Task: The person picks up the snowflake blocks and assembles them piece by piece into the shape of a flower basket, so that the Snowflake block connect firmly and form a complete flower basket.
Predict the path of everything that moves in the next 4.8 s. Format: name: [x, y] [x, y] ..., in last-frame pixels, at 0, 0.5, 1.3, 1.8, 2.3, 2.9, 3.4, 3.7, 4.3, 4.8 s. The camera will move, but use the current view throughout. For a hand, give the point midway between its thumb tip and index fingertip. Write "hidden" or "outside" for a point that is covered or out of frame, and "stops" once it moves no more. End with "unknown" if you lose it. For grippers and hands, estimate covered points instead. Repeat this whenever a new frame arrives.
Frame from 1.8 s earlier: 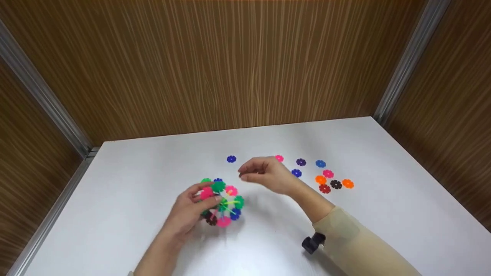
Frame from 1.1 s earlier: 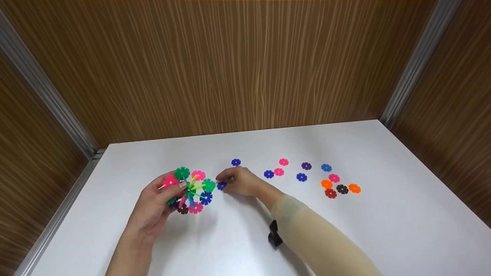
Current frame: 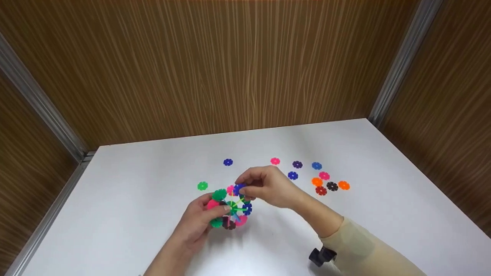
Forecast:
dark blue snowflake block: [239, 189] [235, 194] [235, 201] [235, 199] [226, 191] [226, 188] [229, 190] [228, 190] [227, 190] [229, 194]
green snowflake block: [245, 198] [243, 204] [247, 212] [257, 222] [257, 222] [254, 195] [242, 197] stops
left hand: [231, 196] [234, 199] [238, 205] [235, 202] [227, 195] [227, 195] [229, 195] [229, 195] [229, 194] [233, 198]
right hand: [241, 187] [238, 193] [242, 201] [242, 196] [259, 215] [256, 196] [244, 193] [244, 191] stops

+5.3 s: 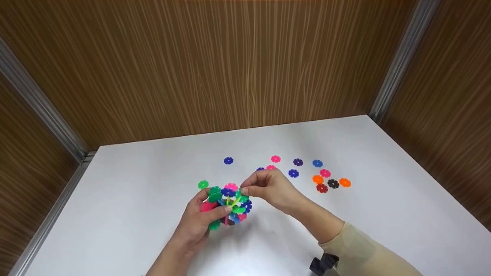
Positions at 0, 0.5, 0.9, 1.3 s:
multicolored snowflake block basket: [227, 207] [231, 207] [228, 207] [201, 189]
dark blue snowflake block: [229, 192] [229, 192] [224, 192] [192, 175]
green snowflake block: [242, 196] [242, 193] [238, 190] [208, 170]
left hand: [232, 195] [234, 196] [230, 196] [202, 182]
right hand: [246, 188] [247, 185] [245, 178] [242, 164]

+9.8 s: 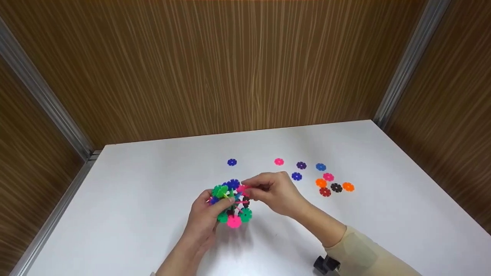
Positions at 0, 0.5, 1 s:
multicolored snowflake block basket: [232, 204] [228, 203] [245, 209]
dark blue snowflake block: [215, 201] [212, 200] [231, 223]
light green snowflake block: [220, 192] [218, 190] [228, 203]
dark blue snowflake block: [234, 184] [232, 184] [233, 194]

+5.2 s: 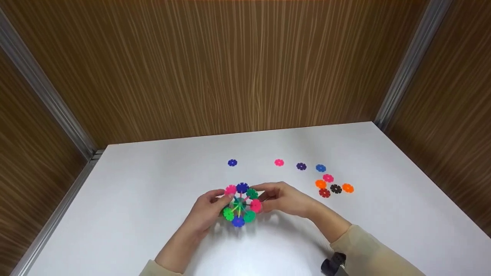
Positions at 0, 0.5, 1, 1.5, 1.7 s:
multicolored snowflake block basket: [242, 205] [228, 200] [211, 196] stops
dark blue snowflake block: [239, 222] [225, 214] [213, 205] [209, 204] [208, 204]
light green snowflake block: [229, 214] [216, 207] [203, 202] [198, 201] [197, 201]
pink snowflake block: [231, 190] [217, 186] [199, 186] [195, 186] [195, 186]
dark blue snowflake block: [242, 188] [228, 184] [209, 181] [204, 180] [204, 180]
left hand: [233, 191] [219, 191] [204, 188] [198, 187] [197, 186]
right hand: [257, 196] [243, 192] [227, 191] [232, 188] [243, 184]

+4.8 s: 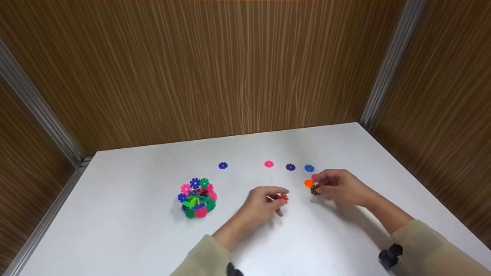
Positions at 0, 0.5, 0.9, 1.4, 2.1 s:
red snowflake block: [282, 198] [247, 202] [243, 204] [241, 204] [221, 195]
dark brown snowflake block: [315, 189] [267, 199] [253, 201] [249, 200] [232, 192]
left hand: [291, 195] [258, 198] [253, 201] [251, 199] [233, 192]
right hand: [318, 186] [273, 194] [260, 197] [255, 197] [228, 163]

